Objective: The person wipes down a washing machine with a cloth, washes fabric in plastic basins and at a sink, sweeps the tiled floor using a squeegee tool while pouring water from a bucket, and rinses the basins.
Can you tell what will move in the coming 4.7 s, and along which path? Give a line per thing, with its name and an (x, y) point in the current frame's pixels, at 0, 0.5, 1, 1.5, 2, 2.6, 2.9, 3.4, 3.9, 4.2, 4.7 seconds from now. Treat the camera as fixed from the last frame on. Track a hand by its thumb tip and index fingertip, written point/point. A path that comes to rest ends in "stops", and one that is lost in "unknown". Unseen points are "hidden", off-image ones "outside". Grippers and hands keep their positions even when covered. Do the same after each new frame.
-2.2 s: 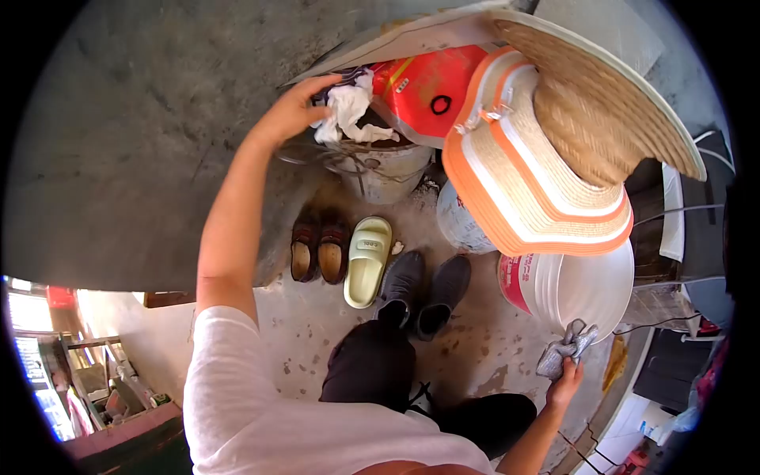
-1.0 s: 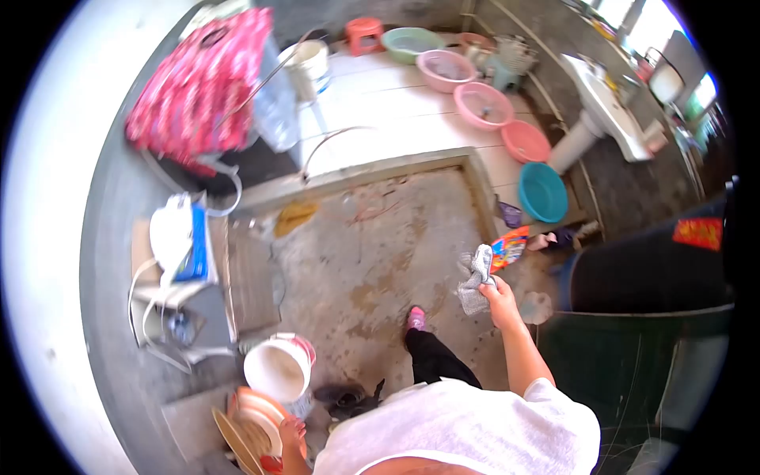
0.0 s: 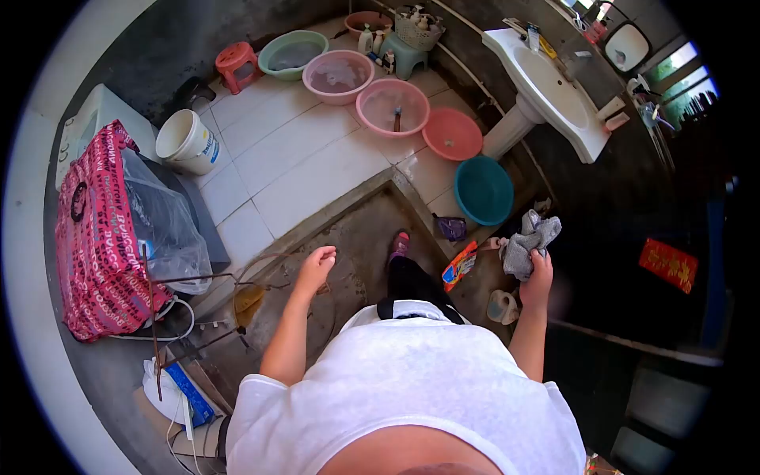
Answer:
gray cleaning cloth: (528, 242) (411, 91) (381, 98) (381, 98) (381, 125) (381, 110) (384, 116) (382, 117) (382, 113) (388, 89) (430, 94)
left hand: (332, 259)/(333, 248) (326, 188)/(324, 183) (348, 77)/(349, 78) (380, 111)/(378, 104) (378, 125)/(381, 122) (381, 111)/(384, 116) (382, 114)/(379, 115) (381, 114)/(383, 118) (380, 116)/(384, 120) (389, 84)/(397, 88) (387, 71)/(397, 75)
right hand: (535, 252)/(531, 240) (440, 63)/(441, 64) (419, 84)/(419, 89) (386, 116)/(390, 110) (389, 131)/(389, 131) (371, 108)/(374, 111) (387, 118)/(390, 119) (383, 109)/(384, 114) (374, 106)/(375, 110) (386, 92)/(389, 85) (371, 73)/(376, 75)

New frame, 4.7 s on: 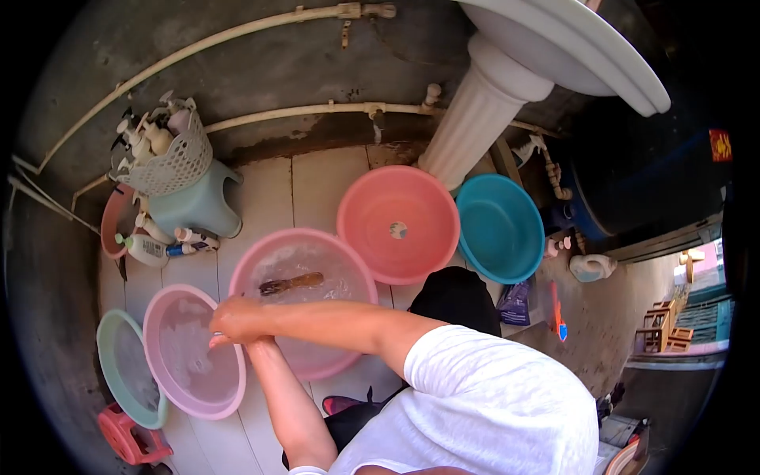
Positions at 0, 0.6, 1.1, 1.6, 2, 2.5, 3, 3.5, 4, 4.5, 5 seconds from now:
gray cleaning cloth: (327, 242) (437, 143) (504, 129) (606, 119) outside outside outside hidden outside outside outside
left hand: (222, 300)/(239, 280) (243, 258)/(255, 253) (261, 245)/(270, 245) (295, 198)/(302, 198) (229, 203)/(242, 204) (160, 334)/(184, 329) unknown
right hand: (222, 349)/(226, 334) (462, 138)/(459, 130) (532, 97)/(550, 92) (597, 147)/(618, 120) outside outside outside unknown

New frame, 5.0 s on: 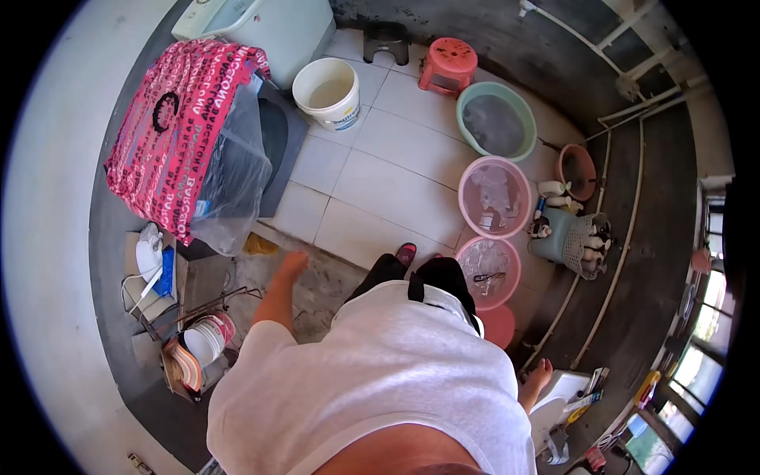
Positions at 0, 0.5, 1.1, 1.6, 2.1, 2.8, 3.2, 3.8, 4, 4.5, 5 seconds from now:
long-handled floor squeegee: (588, 137) (588, 137) (588, 137) (588, 137) (588, 137) (588, 137) (588, 137) (602, 141) (601, 143) (606, 151) (586, 130)
left hand: (307, 256)/(308, 256) (337, 212)/(336, 214) (331, 172)/(332, 176) (370, 56)/(370, 60) (391, 69)/(387, 74) outside (595, 3)/(605, 8) stops
right hand: (543, 359)/(547, 359) (557, 288)/(556, 288) (556, 246)/(555, 247) (546, 196)/(545, 198) (529, 222)/(528, 226) (581, 160)/(579, 163) (619, 122)/(618, 124) (636, 120)/(643, 124) (634, 117)/(643, 122) (641, 126)/(639, 128) unknown

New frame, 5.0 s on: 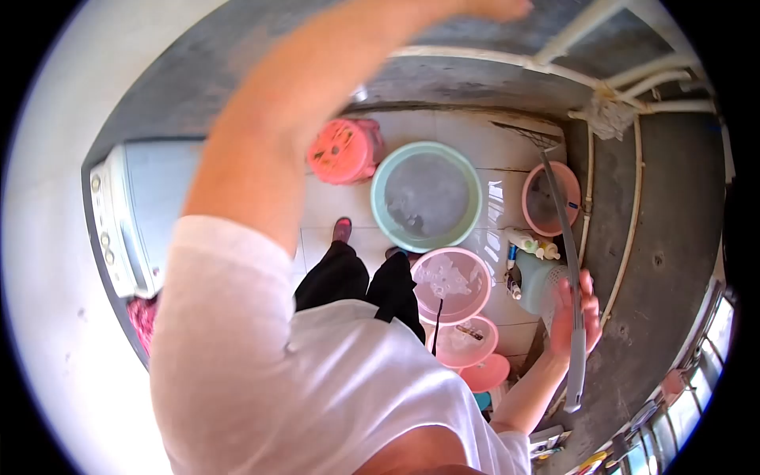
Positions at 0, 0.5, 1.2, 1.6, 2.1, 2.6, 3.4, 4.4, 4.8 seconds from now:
long-handled floor squeegee: (544, 190) (460, 230) (379, 189) (314, 200) (258, 178) (294, 207) (322, 224) (302, 200) (323, 196)
translucent dark gray stool: (269, 152) (269, 152) (269, 152) (269, 152) (269, 152) (269, 152) (284, 150) (241, 154) (192, 191)

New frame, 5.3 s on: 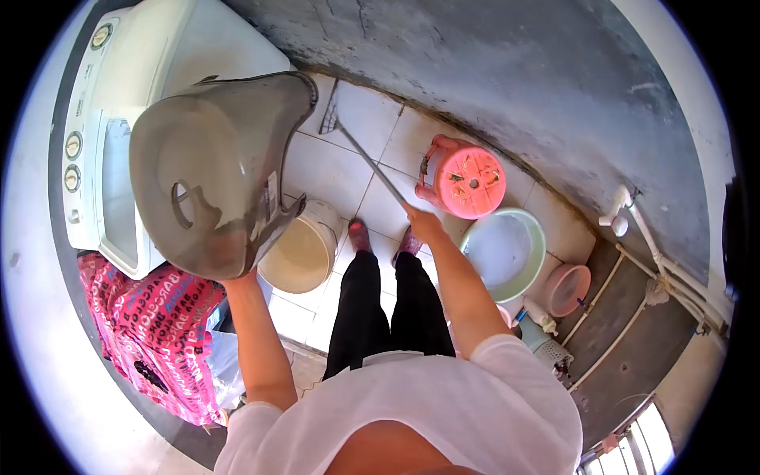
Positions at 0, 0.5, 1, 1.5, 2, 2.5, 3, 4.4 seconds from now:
long-handled floor squeegee: (374, 169) (401, 268) (365, 199) (374, 222) (391, 225) (358, 188) (413, 240) (416, 274)
translucent dark gray stool: (216, 176) (200, 193) (183, 229) (163, 237) (191, 230) (213, 207) (292, 127) (330, 135)
left hand: (205, 243)/(212, 223) (176, 248)/(188, 233) (176, 281)/(182, 259) (178, 295)/(183, 280) (189, 286)/(194, 262) (201, 262)/(209, 241) (261, 173)/(269, 162) (415, 198)/(416, 201)
right hand: (412, 223)/(406, 208) (412, 330)/(414, 315) (402, 258)/(400, 239) (413, 297)/(410, 276) (439, 296)/(431, 278) (405, 253)/(397, 232) (446, 338)/(447, 321) (432, 360)/(435, 347)

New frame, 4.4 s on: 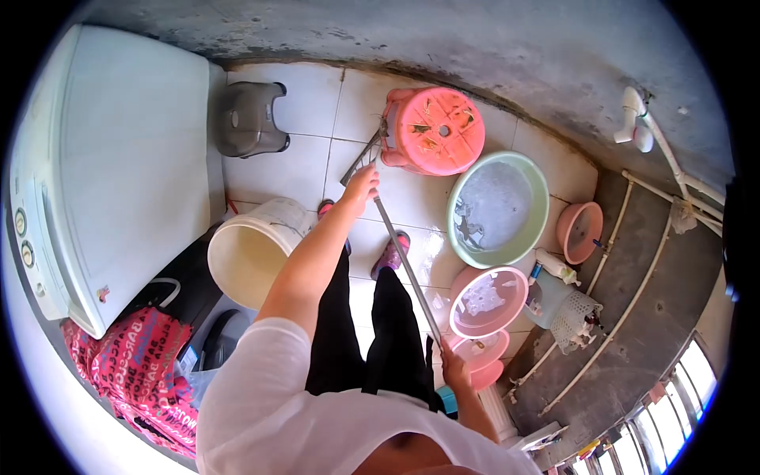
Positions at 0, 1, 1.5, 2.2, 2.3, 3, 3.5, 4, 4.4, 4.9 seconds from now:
long-handled floor squeegee: (400, 255) (399, 210) (485, 237) (503, 252) (503, 257) (471, 227) (449, 249) (417, 270) (435, 304) (419, 309)
round pink plastic stool: (435, 131) (358, 104) (244, 126) (195, 180) (196, 179) (317, 122) (368, 101) (344, 110) stops
left hand: (372, 164)/(376, 167) (296, 122)/(307, 108) (169, 200)/(182, 166) (134, 285)/(140, 235) (135, 286)/(142, 234) (256, 166)/(269, 142) (308, 115)/(327, 106) (306, 234)/(313, 235) (274, 303)/(281, 303) (267, 297)/(274, 287)
right hand: (443, 355)/(443, 339) (433, 266)/(429, 246) (505, 331)/(505, 317) (539, 319)/(537, 301) (535, 331)/(534, 313) (508, 320)/(509, 306) (466, 362)/(469, 348) (443, 370)/(447, 353) (471, 388)/(473, 373) (453, 413)/(457, 399)

